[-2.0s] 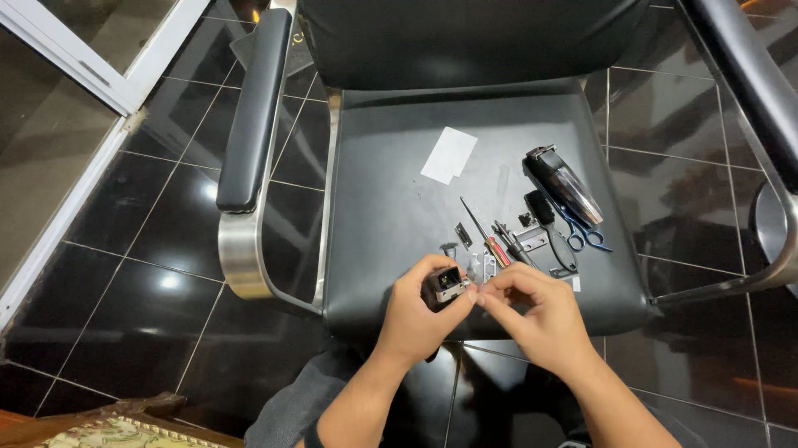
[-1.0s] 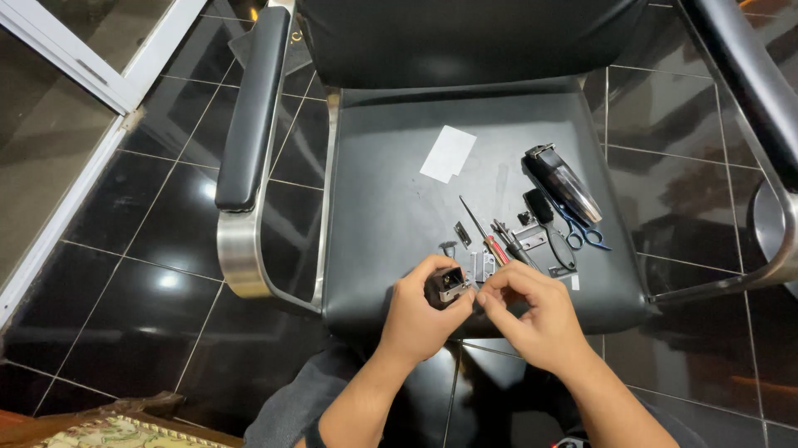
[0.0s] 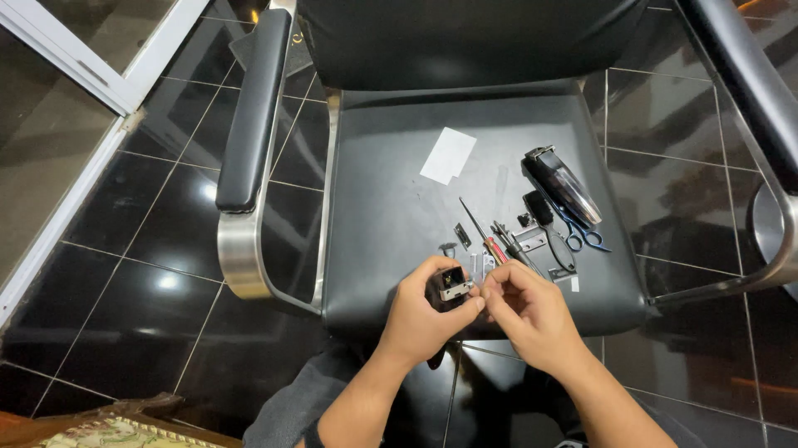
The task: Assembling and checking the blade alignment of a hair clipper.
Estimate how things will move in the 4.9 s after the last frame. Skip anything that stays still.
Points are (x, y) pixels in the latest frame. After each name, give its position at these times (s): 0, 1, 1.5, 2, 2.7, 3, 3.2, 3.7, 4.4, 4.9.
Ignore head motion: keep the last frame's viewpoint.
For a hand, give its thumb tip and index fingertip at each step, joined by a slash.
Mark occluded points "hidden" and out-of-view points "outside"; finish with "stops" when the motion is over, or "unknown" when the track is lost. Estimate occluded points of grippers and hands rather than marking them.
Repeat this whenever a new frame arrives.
left hand: (480, 299)/(464, 278) (472, 288)/(457, 276) (470, 287)/(458, 275) (475, 287)/(458, 271) (465, 284)/(452, 272) (467, 281)/(454, 273) (469, 282)/(455, 272) (476, 289)/(460, 275) (470, 283)/(457, 275) (468, 284)/(454, 273)

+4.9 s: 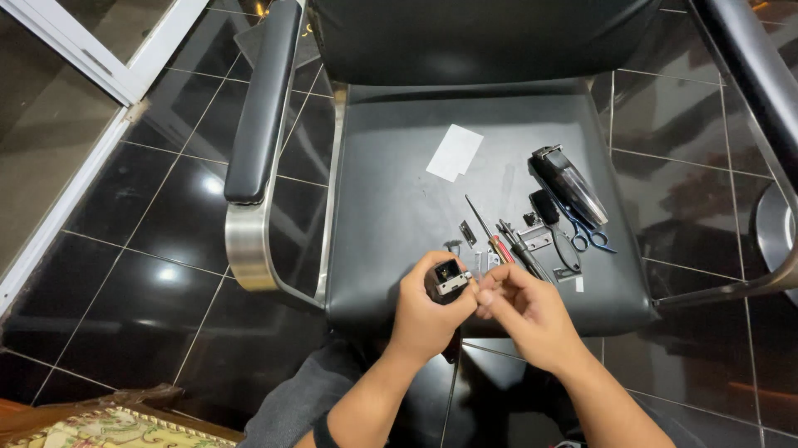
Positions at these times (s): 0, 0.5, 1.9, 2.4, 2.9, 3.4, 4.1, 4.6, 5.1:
black hair clipper body with open head: (446, 280) (446, 280) (452, 287) (424, 270) (434, 273) (440, 276) (441, 278) (431, 270) (434, 271)
small clear zip bag with red strip: (480, 291) (481, 286) (477, 279) (486, 268) (488, 270) (490, 272) (488, 276) (481, 274) (479, 277)
left hand: (474, 284)/(460, 272) (474, 285)/(462, 274) (472, 286)/(457, 272) (454, 267)/(442, 257) (467, 279)/(452, 264) (472, 284)/(457, 267) (472, 284)/(458, 270) (462, 277)/(448, 264) (465, 280)/(453, 268)
right hand: (485, 294)/(481, 290) (489, 288)/(494, 291) (486, 311)/(477, 284) (496, 292)/(485, 262) (487, 291)/(481, 274) (489, 289)/(491, 279) (495, 286)/(488, 275) (499, 285)/(496, 276) (491, 298)/(496, 288)

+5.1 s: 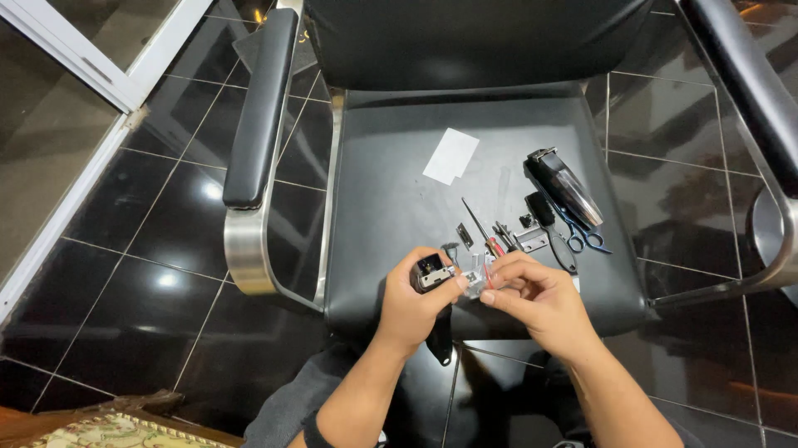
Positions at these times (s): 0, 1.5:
right hand: (489, 299)/(493, 289) (506, 272)/(507, 268)

